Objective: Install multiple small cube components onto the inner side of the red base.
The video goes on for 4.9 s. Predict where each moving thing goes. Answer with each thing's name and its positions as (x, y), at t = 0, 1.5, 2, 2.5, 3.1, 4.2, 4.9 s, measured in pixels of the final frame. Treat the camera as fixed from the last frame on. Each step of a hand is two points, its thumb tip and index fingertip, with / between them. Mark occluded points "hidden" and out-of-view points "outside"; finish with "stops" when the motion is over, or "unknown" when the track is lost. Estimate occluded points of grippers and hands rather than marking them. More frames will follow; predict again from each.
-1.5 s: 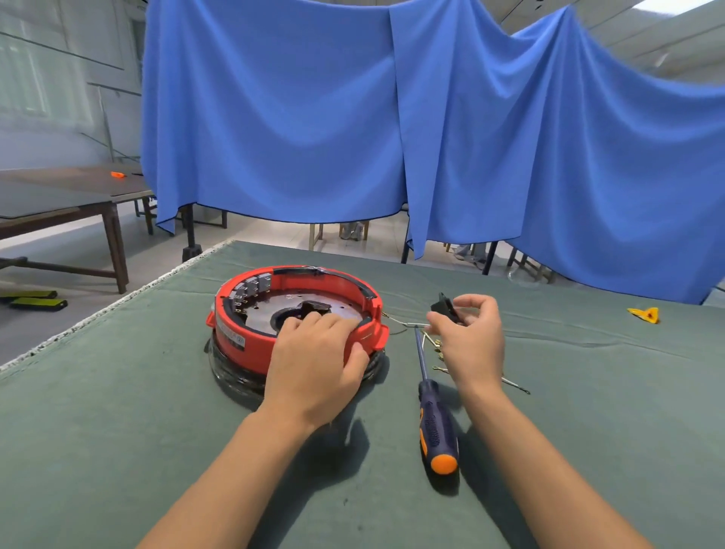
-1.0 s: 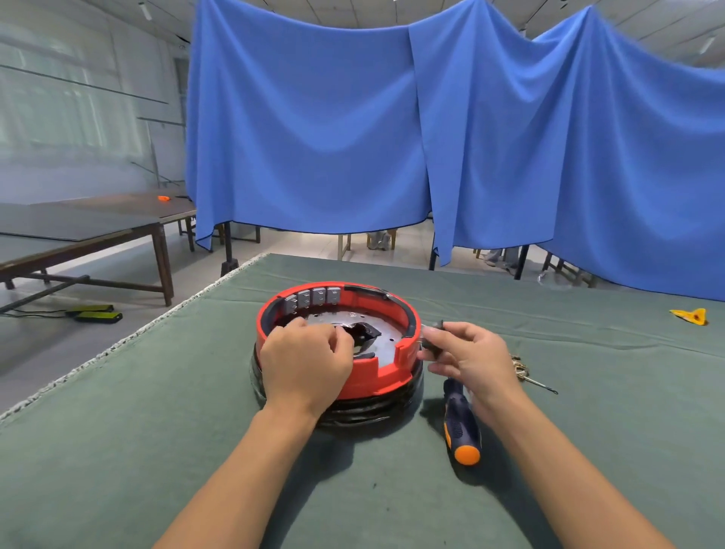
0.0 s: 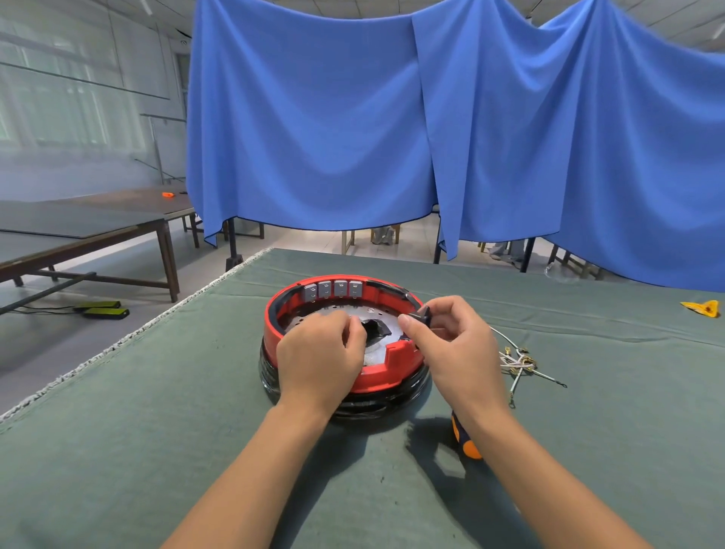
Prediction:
black cube-shaped socket: (419, 318) (374, 324) (375, 330) (375, 342) (386, 342) (382, 347) (387, 350)
left hand: (352, 319)/(342, 348) (357, 313)/(373, 304) (345, 318)/(357, 325) (370, 311)/(364, 348) (381, 311)/(361, 330) (382, 314)/(356, 324) (373, 323)/(366, 330)
right hand: (399, 315)/(417, 315) (370, 324)/(364, 306) (377, 325)/(361, 308) (376, 326)/(356, 319) (386, 322)/(383, 333) (382, 329)/(397, 330) (412, 306)/(409, 309)

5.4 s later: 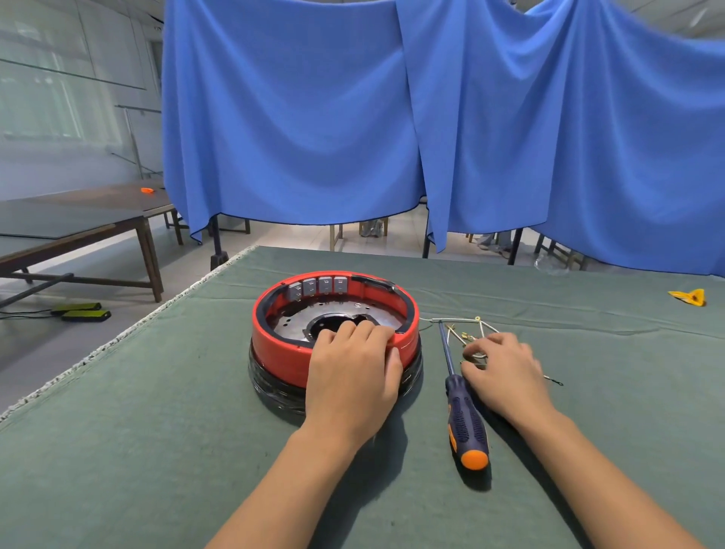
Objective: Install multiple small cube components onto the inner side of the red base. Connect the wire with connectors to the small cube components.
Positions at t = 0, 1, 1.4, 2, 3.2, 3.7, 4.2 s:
round red and black base: (335, 340) (331, 343) (330, 345) (331, 359) (340, 397) stops
white wire with brass connectors: (476, 324) (487, 335) (488, 317) (510, 337) (423, 377) (377, 346) (333, 371)
left hand: (393, 352)/(390, 346) (384, 346)/(382, 342) (384, 345)/(383, 339) (377, 341)/(358, 380) (384, 329)/(388, 349) (335, 295)/(345, 301) (282, 294)/(306, 292)
right hand: (467, 361)/(464, 352) (497, 313)/(495, 322) (508, 307)/(506, 311) (461, 316)/(463, 329) (394, 285)/(398, 294) (406, 295)/(396, 287) (456, 275)/(431, 283)

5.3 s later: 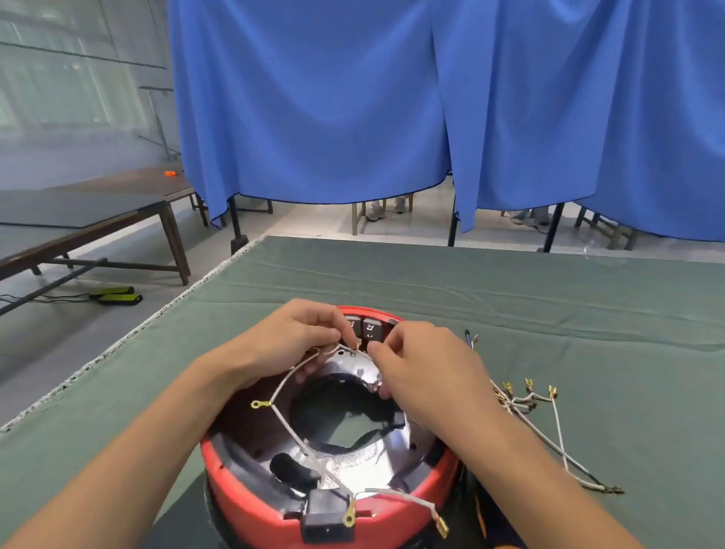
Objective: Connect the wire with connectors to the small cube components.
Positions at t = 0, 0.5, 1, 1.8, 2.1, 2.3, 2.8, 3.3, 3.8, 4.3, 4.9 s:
round red and black base: (338, 436) (324, 468) (330, 446) (337, 443) (363, 440) stops
white wire with brass connectors: (273, 404) (284, 439) (270, 468) (292, 469) (323, 500) (319, 501) (313, 497) (317, 495) stops
left hand: (336, 333)/(351, 345) (331, 349)/(349, 361) (321, 334)/(336, 310) (317, 332)/(326, 294) (335, 325)/(335, 314) (336, 333)/(340, 318) (343, 324)/(359, 314) (336, 322)/(346, 321) stops
right hand: (371, 334)/(383, 359) (376, 366)/(378, 381) (366, 363)/(379, 378) (349, 368)/(358, 388) (357, 374)/(366, 387) (354, 372)/(365, 387) (351, 368)/(366, 377) (352, 360)/(364, 381) (353, 358)/(356, 384) (356, 355)/(357, 380) (357, 354)/(363, 385)

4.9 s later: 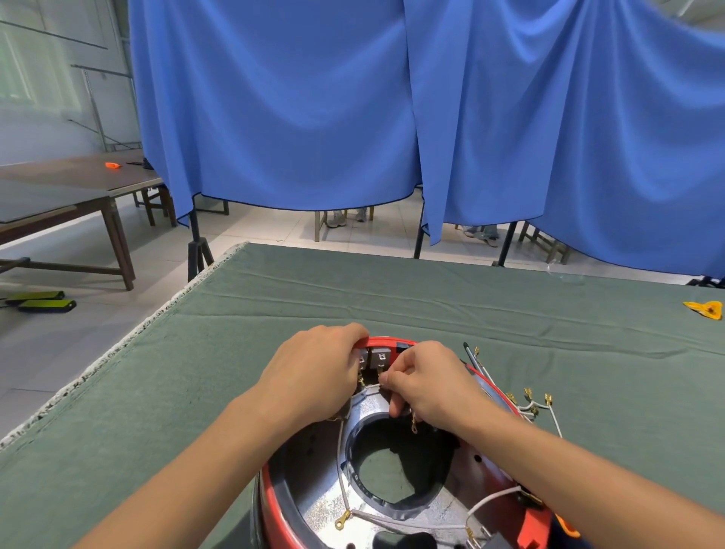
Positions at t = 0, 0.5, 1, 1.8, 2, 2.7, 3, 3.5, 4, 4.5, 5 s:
white wire with brass connectors: (349, 511) (350, 503) (350, 500) (362, 493) (367, 488) (421, 489) (422, 487) (407, 492) (411, 488) (395, 489) (388, 485)
left hand: (358, 341)/(367, 335) (359, 340)/(370, 331) (355, 344)/(352, 338) (344, 342)/(341, 338) (341, 340)/(338, 336) (343, 341)/(339, 337) (342, 343)/(339, 340) (343, 344)/(340, 343) (344, 342)/(340, 340) (332, 346)/(333, 357) (336, 340)/(337, 348)
right hand: (378, 370)/(386, 401) (378, 365)/(385, 397) (373, 376)/(389, 393) (353, 363)/(359, 363) (347, 364)/(357, 361) (360, 371)/(358, 372) (362, 369)/(357, 377) (353, 366)/(360, 368) (355, 361)/(362, 366) (356, 357)/(366, 365) (352, 356)/(363, 363)

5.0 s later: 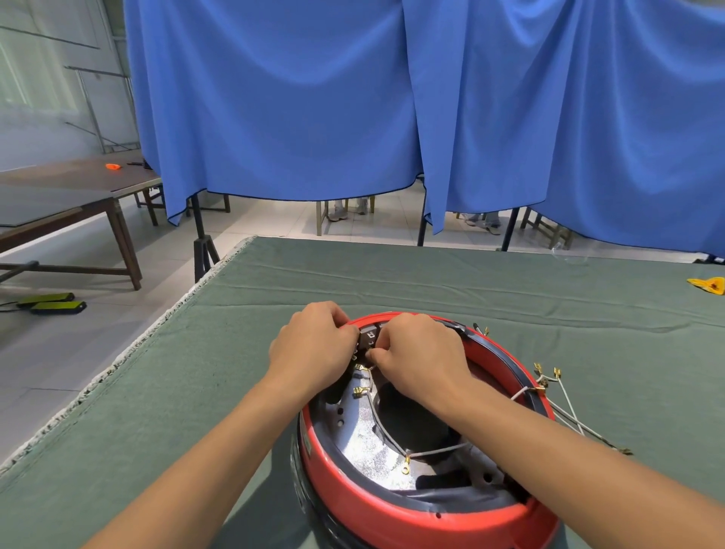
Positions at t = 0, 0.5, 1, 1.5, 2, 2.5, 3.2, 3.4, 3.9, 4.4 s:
white wire with brass connectors: (408, 455) (405, 456) (402, 453) (397, 452) (389, 448) (388, 444) (383, 442) (385, 442) (421, 433) (415, 435)
left hand: (353, 322)/(354, 330) (352, 322)/(360, 327) (350, 322)/(357, 333) (348, 325)/(337, 347) (349, 325)/(361, 338) (353, 318)/(356, 317) (349, 318)/(338, 325) stops
right hand: (368, 337)/(379, 343) (373, 334)/(379, 337) (371, 333)/(377, 336) (371, 332)/(378, 338) (369, 338)/(381, 350) (383, 338)/(376, 331) (367, 333)/(364, 333) (358, 344)/(361, 345) (364, 343)/(363, 344) (363, 341)/(365, 338)

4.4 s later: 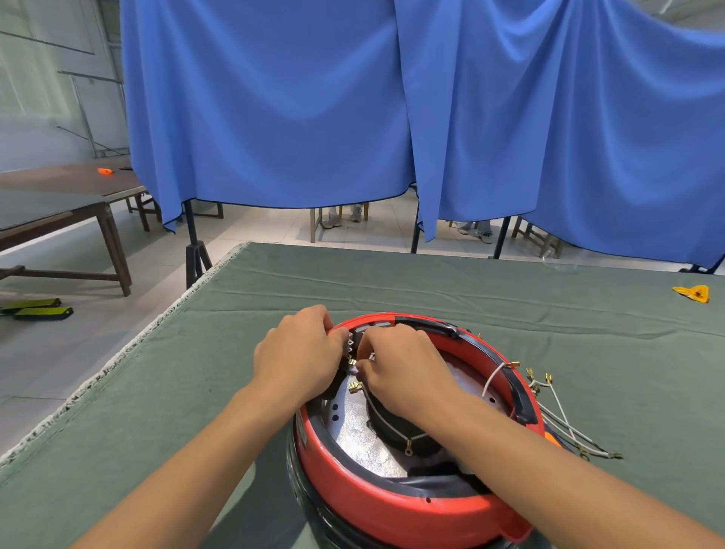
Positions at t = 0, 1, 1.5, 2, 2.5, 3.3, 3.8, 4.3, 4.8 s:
white wire with brass connectors: (409, 440) (381, 448) (382, 450) (382, 448) (378, 448) (352, 448) (346, 442) (345, 436) (346, 434)
left hand: (342, 319)/(331, 334) (344, 320)/(332, 335) (344, 320)/(331, 334) (343, 320)/(332, 332) (343, 318)/(332, 331) (337, 326)/(338, 340) (332, 328)/(337, 340) (329, 326)/(323, 344) (337, 324)/(329, 345)
right hand: (357, 346)/(359, 343) (349, 341)/(355, 342) (348, 342)/(354, 343) (349, 342)/(354, 339) (348, 341)/(354, 340) (351, 339)/(364, 348) (347, 344)/(356, 346) (354, 341)/(360, 343) (341, 357)/(346, 356)

